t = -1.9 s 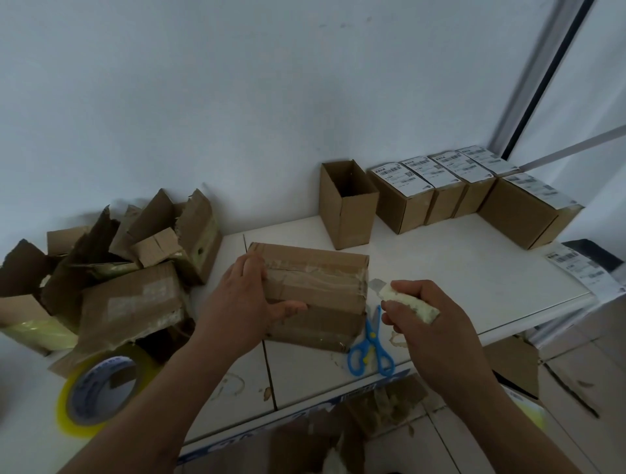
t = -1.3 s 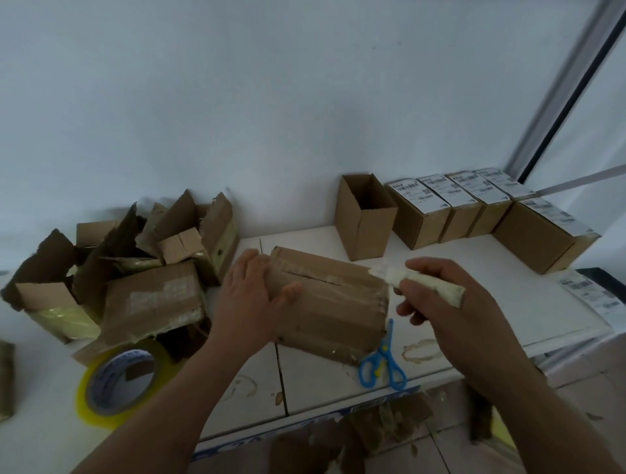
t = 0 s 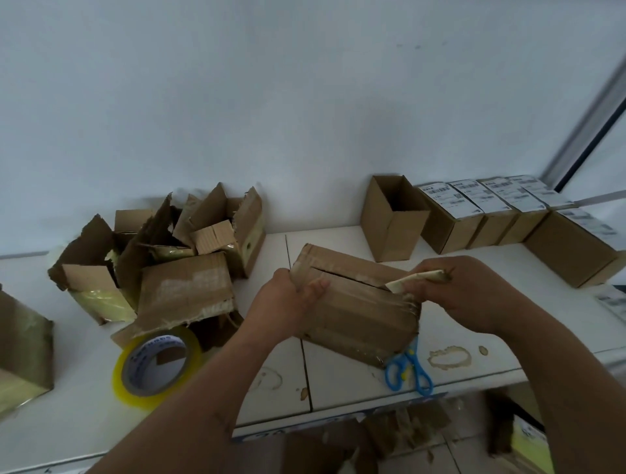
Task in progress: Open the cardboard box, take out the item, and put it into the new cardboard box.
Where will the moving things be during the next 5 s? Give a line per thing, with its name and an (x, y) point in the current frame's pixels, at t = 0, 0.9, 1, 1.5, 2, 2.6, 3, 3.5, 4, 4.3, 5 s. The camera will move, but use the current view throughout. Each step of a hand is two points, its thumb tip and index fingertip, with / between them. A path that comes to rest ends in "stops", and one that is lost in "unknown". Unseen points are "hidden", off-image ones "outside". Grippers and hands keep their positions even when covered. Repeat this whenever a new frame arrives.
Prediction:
worn taped cardboard box: (354, 305) (364, 300) (357, 297) (346, 293) (332, 300) (282, 279) (273, 254) (281, 248) (273, 253) (269, 273) (259, 294)
cream utility knife: (416, 281) (477, 296) (480, 293) (448, 318) (424, 329) (415, 331) (407, 332) stops
small open-top cardboard box: (394, 218) (394, 218) (394, 218) (394, 218) (394, 218) (394, 218) (394, 218) (389, 214) (350, 269) (345, 301) (317, 302)
left hand: (325, 272)/(300, 278) (368, 287)/(343, 256) (415, 333)/(384, 282) (415, 352)/(371, 310) (352, 357)/(351, 307) (279, 315)/(298, 274) (267, 289)/(276, 246) (282, 272)/(284, 240) (273, 276)/(275, 243) (265, 299)/(274, 266) (259, 301)/(259, 277)
right hand: (403, 280)/(407, 294) (468, 297)/(459, 295) (473, 290)/(459, 284) (436, 316)/(431, 300) (430, 351)/(418, 306) (340, 290)/(340, 262) (357, 229)/(375, 206) (379, 231)/(384, 212) (352, 260)/(353, 273) (331, 298)/(336, 316) (279, 294)/(280, 269)

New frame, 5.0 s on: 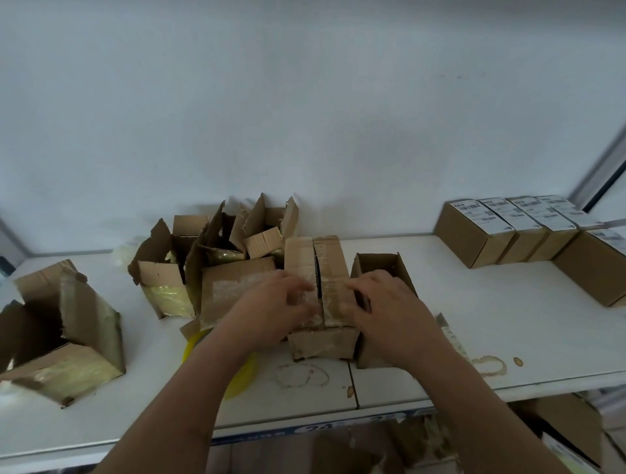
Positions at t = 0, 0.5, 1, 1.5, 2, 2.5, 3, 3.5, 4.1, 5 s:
worn taped cardboard box: (320, 296) (319, 295) (320, 295) (314, 294) (307, 295) (312, 295) (310, 296) (319, 303) (316, 298) (311, 287)
left hand: (321, 302)/(317, 281) (327, 267)/(292, 251) (327, 274)/(291, 258) (268, 259)/(269, 277) (253, 274)/(263, 262) (299, 285)/(278, 274) (292, 291)/(268, 264) (313, 348)/(289, 263) (324, 322)/(299, 246) (295, 252)/(309, 215)
right hand: (342, 296)/(339, 274) (319, 313)/(336, 284) (318, 314)/(334, 291) (311, 297)/(342, 294) (319, 264)/(333, 260) (355, 252)/(352, 229) (360, 257)/(341, 240) (363, 257)/(345, 247) (363, 255)/(348, 245) (303, 273)/(313, 268)

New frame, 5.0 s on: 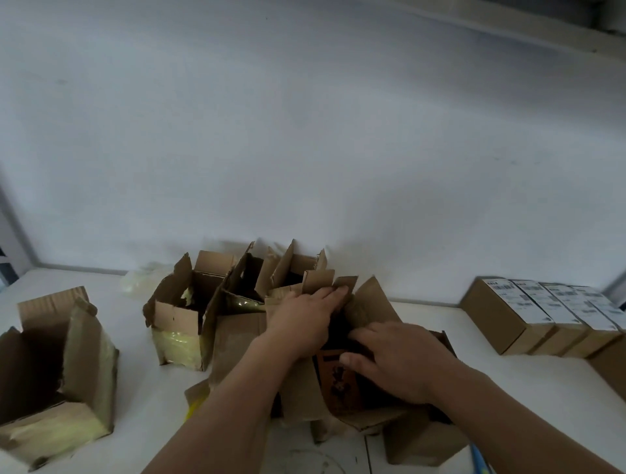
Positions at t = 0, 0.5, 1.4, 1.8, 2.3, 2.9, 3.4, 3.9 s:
worn taped cardboard box: (342, 364) (341, 362) (338, 362) (338, 360) (319, 359) (321, 362) (344, 363) (344, 363)
orange printed packet: (339, 383) (339, 383) (343, 372) (343, 364) (379, 355) (489, 361) (498, 363) (477, 368)
left hand: (327, 316)/(347, 278) (305, 324)/(331, 278) (301, 323)/(325, 279) (304, 308)/(305, 281) (289, 308)/(295, 267) (313, 298)/(314, 268) (433, 349)/(407, 334) (425, 365)/(408, 348)
right hand: (340, 350)/(346, 340) (330, 355)/(315, 327) (333, 362)/(319, 344) (332, 339)/(323, 331) (392, 322)/(382, 309) (516, 336)/(511, 335) (513, 333)/(512, 330) (492, 332)/(483, 333)

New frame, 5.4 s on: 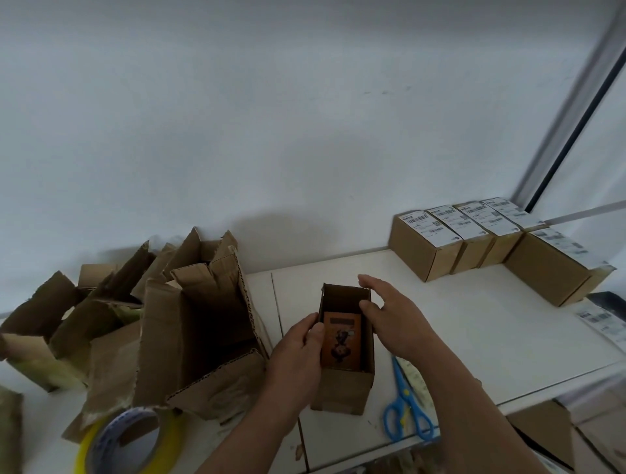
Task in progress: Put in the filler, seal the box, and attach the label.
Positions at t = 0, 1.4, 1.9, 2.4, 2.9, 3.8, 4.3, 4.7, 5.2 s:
small open-top cardboard box: (344, 350) (329, 347) (329, 347) (329, 347) (329, 347) (329, 347) (329, 347) (345, 354) (344, 358)
white filler wad: hidden hidden hidden hidden outside (263, 289) (338, 323) (336, 323) (330, 328)
left hand: (317, 317)/(322, 306) outside outside outside outside (229, 289)/(226, 294) (326, 345)/(322, 338) (324, 334)/(310, 340) (311, 336)/(308, 342)
right hand: (361, 300)/(357, 274) (28, 302)/(53, 314) outside (45, 348)/(55, 333) outside (277, 277)/(294, 282) (345, 314)/(356, 315) (348, 309)/(355, 300) (337, 330)/(327, 325)

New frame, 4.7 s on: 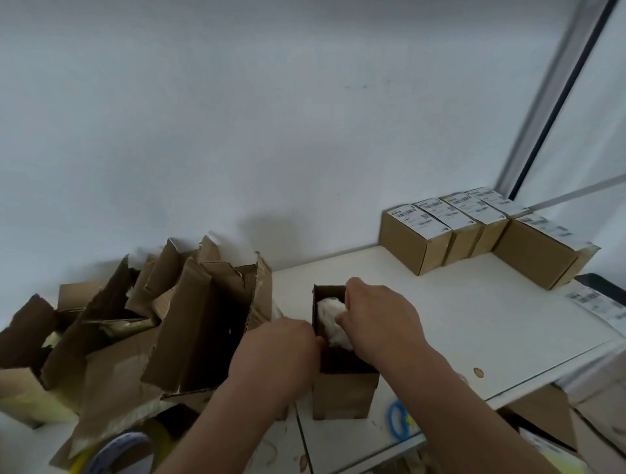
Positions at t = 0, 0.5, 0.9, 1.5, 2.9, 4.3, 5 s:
small open-top cardboard box: (345, 354) (344, 359) (340, 360) (335, 367) stops
white filler wad: (334, 322) (328, 328) (323, 333) (316, 342) hidden hidden hidden
white filler wad: hidden hidden hidden hidden outside (2, 299) (329, 298)
left hand: (321, 335)/(307, 343) (308, 338)/(306, 345) (308, 337)/(307, 342) (289, 306)/(298, 291) outside outside (311, 300)/(321, 270)
right hand: (344, 306)/(352, 297) (335, 330)/(324, 326) (332, 346)/(327, 339) (307, 313)/(295, 307) outside/(15, 321) (3, 299)/(4, 282) (321, 299)/(319, 287)

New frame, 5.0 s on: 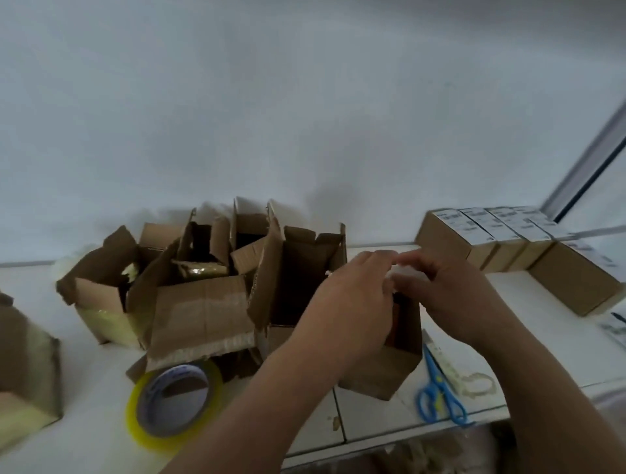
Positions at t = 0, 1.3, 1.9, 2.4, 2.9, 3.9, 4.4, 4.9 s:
small open-top cardboard box: (386, 347) (389, 336) (387, 336) (384, 333) (379, 337) (375, 333) (377, 333) (392, 335)
white filler wad: (396, 276) (409, 283) (382, 298) (379, 303) (376, 313) (375, 311) (389, 322) (404, 333)
left hand: (391, 272)/(400, 246) (374, 309)/(390, 258) (382, 304)/(392, 269) (369, 306)/(371, 250) (360, 306)/(364, 292) (369, 307)/(364, 290) (380, 307)/(372, 289) (397, 321)/(402, 290)
right hand: (390, 275)/(387, 264) (431, 259)/(417, 254) (376, 313)/(379, 285) (393, 285)/(388, 278) (392, 314)/(407, 325) (377, 364)/(376, 314) (382, 369)/(387, 339) (393, 348)/(385, 304)

